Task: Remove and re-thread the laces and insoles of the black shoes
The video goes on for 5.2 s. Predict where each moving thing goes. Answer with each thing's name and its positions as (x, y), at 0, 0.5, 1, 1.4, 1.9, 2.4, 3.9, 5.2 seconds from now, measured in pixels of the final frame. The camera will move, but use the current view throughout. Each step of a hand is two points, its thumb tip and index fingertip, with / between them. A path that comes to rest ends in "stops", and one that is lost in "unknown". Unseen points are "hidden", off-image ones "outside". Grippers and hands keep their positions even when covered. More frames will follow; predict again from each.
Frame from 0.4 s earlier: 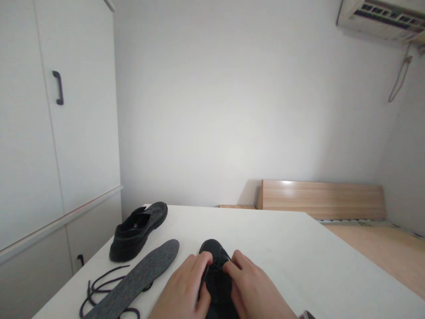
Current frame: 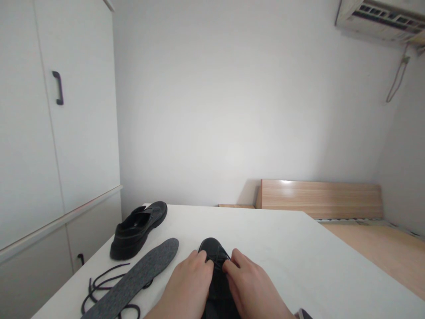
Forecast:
black shoelace: (217, 261) (218, 259) (232, 262) (222, 253) (218, 253) (215, 267) (213, 260) (221, 256)
left hand: (199, 273)/(210, 277) (202, 267)/(211, 276) (204, 212)/(206, 216) (228, 229)/(228, 234) (218, 228)/(219, 221) (188, 260)/(192, 266) (197, 274)/(207, 282) (211, 261)/(224, 264)
right hand: (237, 276)/(224, 280) (233, 277)/(222, 279) (248, 215)/(245, 217) (227, 223)/(222, 222) (231, 226)/(230, 230) (248, 256)/(248, 261) (234, 280)/(218, 280) (218, 252)/(217, 258)

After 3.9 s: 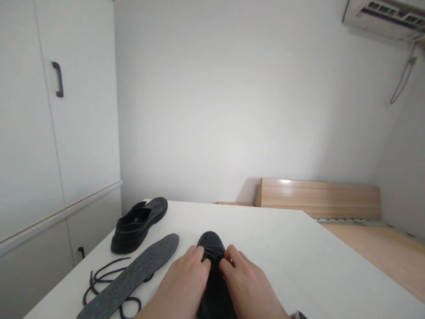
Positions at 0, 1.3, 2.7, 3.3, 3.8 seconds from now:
black shoelace: (214, 255) (223, 251) (225, 251) (223, 262) (225, 263)
left hand: (198, 269)/(208, 277) (213, 256)/(226, 260) (223, 255)/(226, 261) (211, 264)/(222, 267) (220, 266)/(223, 268)
right hand: (235, 275)/(219, 275) (220, 248)/(218, 254) (231, 241)/(232, 242) (219, 248)/(215, 252) (216, 256)/(214, 260)

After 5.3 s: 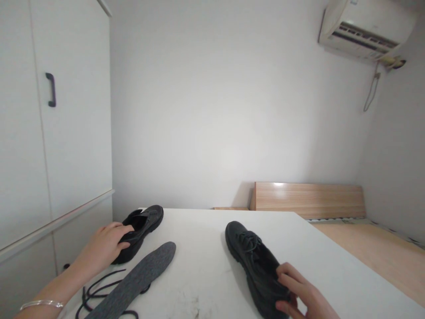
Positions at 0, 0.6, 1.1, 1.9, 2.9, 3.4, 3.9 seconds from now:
black leather shoe: (256, 268) (309, 254) stops
black leather shoe: (137, 230) (181, 251) (213, 277) (216, 275) (211, 285) (207, 292) (209, 298)
black shoelace: (250, 241) (302, 234) stops
gray insole: (135, 281) (135, 281) (135, 281) (148, 273) (232, 258) (229, 253) (229, 258)
left hand: (125, 239)/(134, 234) (180, 270)/(190, 264) outside/(234, 312) (155, 250)/(157, 245) (213, 272)/(225, 253) (208, 236)/(202, 246) (208, 236)/(204, 245)
right hand: (284, 294)/(281, 292) (329, 270)/(325, 259) (269, 249)/(262, 247) (232, 245)/(225, 252) (219, 264)/(231, 244) (222, 243)/(224, 247) (223, 242)/(223, 249)

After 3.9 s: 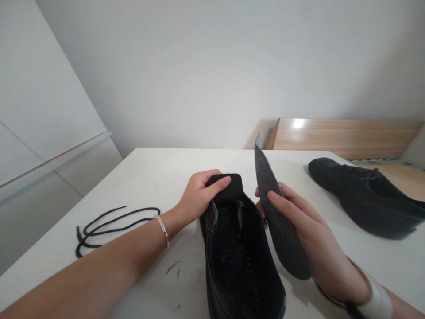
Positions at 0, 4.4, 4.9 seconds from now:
black leather shoe: (240, 257) (246, 250) (248, 267)
left hand: (232, 178)/(225, 189) (229, 182)/(218, 188) (270, 203)/(261, 214)

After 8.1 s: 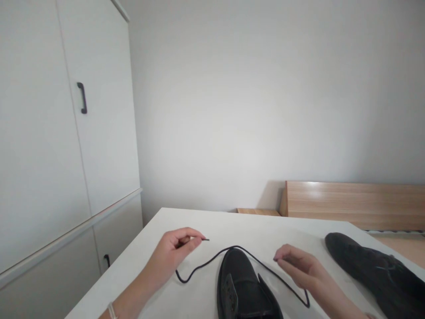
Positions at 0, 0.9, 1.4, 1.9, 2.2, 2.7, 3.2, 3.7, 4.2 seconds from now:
black leather shoe: (244, 290) (241, 282) (240, 277) (245, 279) outside stops
black shoelace: (236, 247) (247, 253) (249, 254) (249, 254) (246, 262) (245, 268) (243, 274) (238, 243) (260, 245)
left hand: (202, 239)/(202, 242) (221, 282)/(227, 287) (238, 292)/(239, 289) (231, 279)/(239, 282) (251, 264)/(252, 257) (226, 252)/(220, 254) (221, 272)/(218, 267) (232, 230)/(230, 227) (248, 253)/(243, 248)
right hand: (276, 258)/(276, 265) (260, 276)/(263, 288) unknown

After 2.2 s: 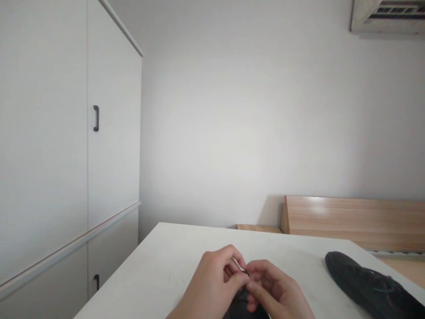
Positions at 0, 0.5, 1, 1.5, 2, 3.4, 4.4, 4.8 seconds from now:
black shoelace: (242, 282) (242, 290) (239, 299) (233, 264) (250, 272) (257, 290) (240, 301) (233, 299)
left hand: (244, 280)/(245, 273) (222, 270)/(216, 273) (217, 294)/(214, 288) (228, 246)/(227, 244) (241, 268)/(237, 264) (271, 237)/(264, 240) (135, 237)/(140, 242) (208, 272)/(210, 281)
right hand: (245, 279)/(242, 278) (257, 282)/(255, 285) (248, 291)/(248, 295) (249, 271)/(247, 273) (277, 226)/(278, 221) (265, 159)/(278, 162) (381, 285)/(374, 280) (270, 286)/(271, 290)

